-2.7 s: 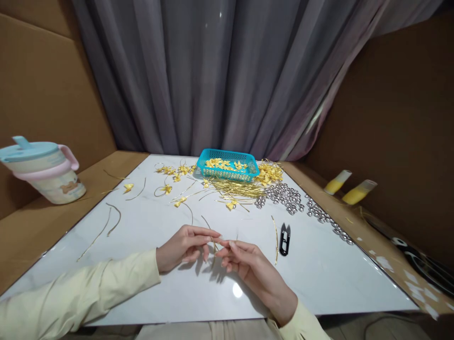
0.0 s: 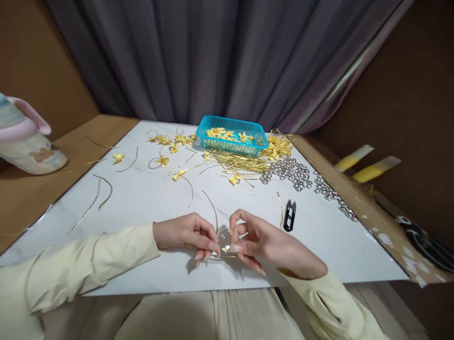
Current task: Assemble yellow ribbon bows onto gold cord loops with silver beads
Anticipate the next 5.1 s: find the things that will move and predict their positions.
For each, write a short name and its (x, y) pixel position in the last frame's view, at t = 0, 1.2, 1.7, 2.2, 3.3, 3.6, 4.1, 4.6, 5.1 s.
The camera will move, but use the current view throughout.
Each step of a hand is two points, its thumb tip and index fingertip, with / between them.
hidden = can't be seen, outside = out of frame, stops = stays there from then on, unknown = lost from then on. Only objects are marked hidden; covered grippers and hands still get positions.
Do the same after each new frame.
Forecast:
gold cord loop: (225, 249) (220, 242) (219, 245) (215, 250) (218, 253) (218, 251) (221, 212) (234, 196) (239, 192)
left hand: (218, 249)/(217, 253) (217, 248)/(215, 253) (218, 254)/(214, 259) (218, 261)/(210, 262) (221, 256)/(211, 263) (221, 256)/(212, 262) (221, 218)/(223, 223) (231, 192)/(231, 199) (235, 187)/(230, 197)
right hand: (229, 245)/(234, 234) (222, 250)/(224, 242) (222, 252)/(222, 248) (219, 255)/(215, 256) (224, 254)/(218, 256) (225, 252)/(218, 255) (230, 218)/(219, 225) (242, 193)/(232, 198) (246, 189)/(238, 191)

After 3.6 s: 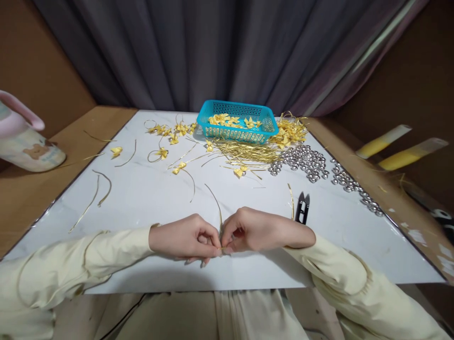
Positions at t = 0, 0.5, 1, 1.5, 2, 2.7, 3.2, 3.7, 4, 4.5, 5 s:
gold cord loop: (221, 249) (225, 208) (238, 191) (244, 186) (242, 186) (261, 163) (270, 166) (267, 168) (266, 170) (264, 182) (264, 189)
left hand: (225, 256)/(215, 260) (224, 215)/(226, 221) (235, 187)/(235, 194) (239, 181)/(234, 192) (238, 181)/(232, 191) (242, 169)/(233, 166) (248, 163)/(241, 160) (250, 171)/(246, 170) (254, 176)/(253, 167) (263, 182)/(264, 183) (261, 189)/(261, 192)
right hand: (229, 251)/(222, 254) (234, 214)/(222, 223) (247, 188)/(236, 193) (252, 182)/(243, 185) (250, 183)/(242, 185) (273, 159)/(266, 163) (283, 165)/(275, 170) (278, 168)/(272, 174) (277, 172)/(269, 176) (274, 182)/(264, 187) (275, 188)/(265, 194)

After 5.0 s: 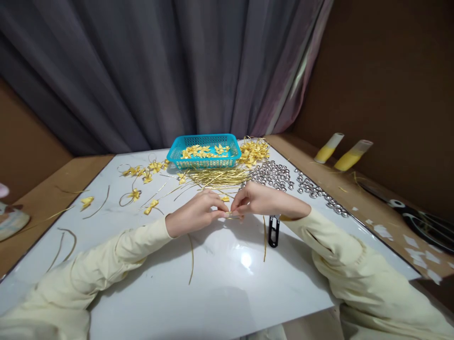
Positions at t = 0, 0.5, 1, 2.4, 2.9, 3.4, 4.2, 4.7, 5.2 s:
gold cord loop: (230, 214) (230, 218) (229, 216) (228, 210) (227, 208) (228, 209) (232, 198) (230, 232) (214, 227)
yellow ribbon bow: (225, 198) (225, 198) (225, 198) (225, 198) (225, 198) (223, 200) (224, 209) (212, 215) (218, 221)
loose gold cord strand: (192, 251) (192, 251) (192, 251) (192, 251) (192, 251) (192, 251) (194, 262) (194, 258) (201, 259)
left hand: (228, 215)/(230, 217) (227, 217)/(228, 221) (226, 216)/(227, 222) (225, 211)/(226, 214) (225, 210)/(228, 209) (219, 199)/(216, 194) (212, 211)/(221, 207) (206, 229)/(208, 212) (205, 228)/(211, 223)
right hand: (239, 212)/(232, 219) (237, 218)/(230, 221) (236, 215)/(230, 221) (233, 210)/(227, 213) (235, 209)/(228, 213) (238, 208)/(231, 212) (240, 202)/(238, 202) (239, 234)/(233, 232) (221, 228)/(218, 234)

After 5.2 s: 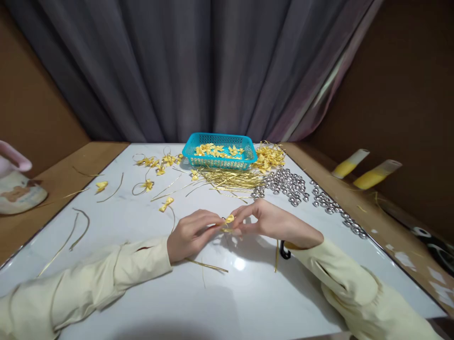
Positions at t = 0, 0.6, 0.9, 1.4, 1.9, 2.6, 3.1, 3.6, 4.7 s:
left hand: (218, 229)/(225, 224) (218, 222)/(222, 216) (221, 217)/(217, 231) (226, 230)/(223, 231) (222, 224)/(221, 231) (227, 233)/(227, 235) (224, 229)/(226, 235) (224, 231)/(228, 235) (222, 224)/(223, 229)
right hand: (235, 231)/(231, 236) (235, 225)/(227, 230) (235, 225)/(227, 230) (237, 227)/(228, 233) (237, 227)/(228, 232) (238, 226)/(230, 232) (236, 225)/(230, 230) (236, 226)/(232, 232) (234, 221)/(230, 224)

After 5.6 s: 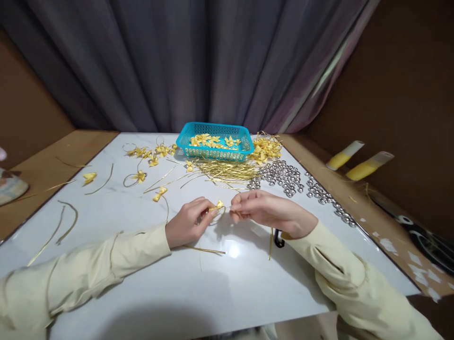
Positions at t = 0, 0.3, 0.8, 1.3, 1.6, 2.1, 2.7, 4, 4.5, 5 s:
gold cord loop: (219, 215) (222, 224) (226, 236) (225, 237) (226, 241) (226, 242) (226, 235) (221, 229) (221, 227) (221, 237)
yellow ribbon bow: (216, 207) (219, 215) (224, 225) (223, 227) (223, 232) (223, 233) (223, 226) (221, 221) (220, 220) (222, 227)
loose gold cord strand: (201, 249) (201, 249) (201, 249) (201, 249) (201, 249) (201, 249) (201, 249) (203, 258) (193, 254) (193, 254)
left hand: (215, 211)/(215, 217) (218, 217)/(216, 224) (222, 221)/(218, 231) (223, 223)/(217, 232) (224, 227)/(217, 236) (225, 228)/(217, 238) (223, 223)/(218, 232) (219, 221)/(220, 229) (218, 219)/(218, 228) (221, 226)/(220, 235)
right hand: (234, 210)/(236, 214) (248, 189)/(241, 182) (251, 194)/(238, 184) (251, 193)/(248, 201) (256, 201)/(240, 198) (254, 204)/(245, 208) (240, 226)/(240, 236) (234, 218)/(240, 229) (236, 223)/(239, 232) (227, 216)/(230, 223)

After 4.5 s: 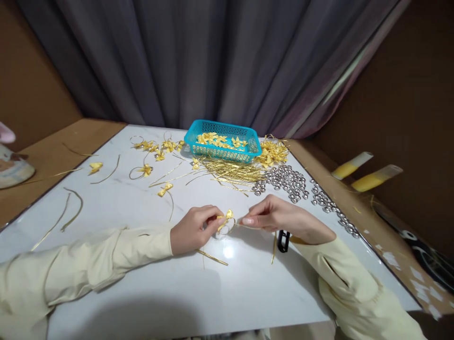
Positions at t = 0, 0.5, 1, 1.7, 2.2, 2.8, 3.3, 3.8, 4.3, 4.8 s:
gold cord loop: (226, 228) (227, 237) (232, 228) (228, 222) (226, 216) (227, 213) (230, 215) (228, 218) (231, 216) (230, 214)
yellow ribbon bow: (226, 220) (228, 227) (228, 221) (225, 215) (223, 210) (223, 211) (224, 213) (224, 212) (222, 208) (222, 207)
left hand: (224, 219)/(222, 228) (227, 227)/(225, 235) (229, 218)/(224, 227) (225, 212)/(222, 219) (223, 207)/(220, 215) (224, 206)/(222, 214) (221, 213)/(222, 221) (222, 213)/(222, 220) (219, 207)/(220, 215) (220, 207)/(221, 215)
right hand: (244, 225)/(244, 233) (235, 217)/(236, 224) (238, 210)/(241, 218) (229, 205)/(234, 215) (232, 206)/(238, 217) (232, 211)/(239, 223) (227, 215)/(235, 227) (223, 223)/(232, 234) (228, 222)/(234, 236) (230, 212)/(230, 230)

